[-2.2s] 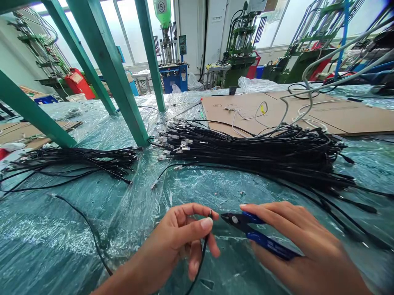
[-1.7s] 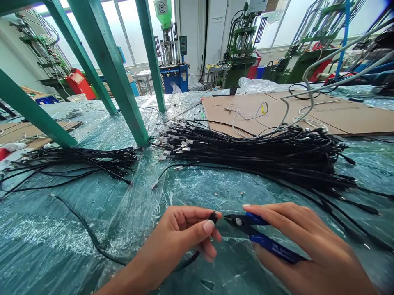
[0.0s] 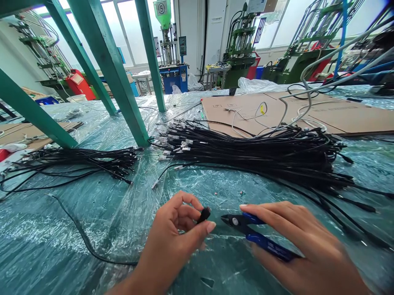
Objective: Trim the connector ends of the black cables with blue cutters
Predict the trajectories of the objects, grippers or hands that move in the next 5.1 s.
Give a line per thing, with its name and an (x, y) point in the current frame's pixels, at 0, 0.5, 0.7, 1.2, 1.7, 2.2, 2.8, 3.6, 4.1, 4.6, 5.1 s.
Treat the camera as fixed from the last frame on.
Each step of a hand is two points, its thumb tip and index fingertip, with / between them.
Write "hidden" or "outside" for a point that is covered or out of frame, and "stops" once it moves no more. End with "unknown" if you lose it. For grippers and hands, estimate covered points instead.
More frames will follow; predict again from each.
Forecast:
black cable with connectors: (126, 263) (117, 269) (118, 269) stops
left hand: (218, 222)/(202, 214) (212, 213)/(219, 220) (212, 214)/(220, 221) (215, 217)/(218, 219) (220, 222)/(218, 221) (222, 224)/(222, 221) (222, 223)/(220, 222) (222, 226)/(218, 222) (222, 224)/(219, 220) (223, 224)/(220, 223) (220, 222)/(217, 222)

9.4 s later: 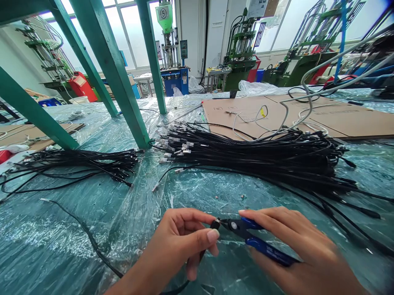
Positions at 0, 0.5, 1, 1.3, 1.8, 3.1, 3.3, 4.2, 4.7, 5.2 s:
left hand: (220, 228)/(219, 227) (222, 230)/(219, 227) (221, 229)/(221, 228) (221, 230)/(217, 225) (222, 232)/(219, 227) (226, 232)/(221, 226) (224, 232)/(220, 227) (224, 235)/(221, 227) (225, 236)/(221, 225) (218, 223)/(216, 227)

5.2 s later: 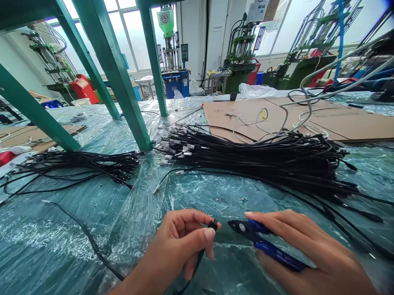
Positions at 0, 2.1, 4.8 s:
blue-handled cutters: (260, 238) hidden (257, 227)
black cable with connectors: (119, 277) outside hidden

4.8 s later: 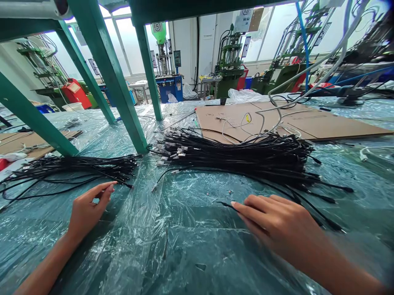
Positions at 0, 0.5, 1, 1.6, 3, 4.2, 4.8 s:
blue-handled cutters: (237, 210) (260, 192) (331, 183) outside (352, 177) (226, 196) (231, 229)
black cable with connectors: (240, 175) (240, 175) (240, 175) (241, 173) (121, 196) (106, 228) (133, 221)
right hand: (245, 209)/(236, 210) (270, 185)/(257, 178) (310, 171)/(302, 161) outside/(386, 151) (350, 168)/(317, 152) (222, 203)/(212, 182) (232, 227)/(223, 209)

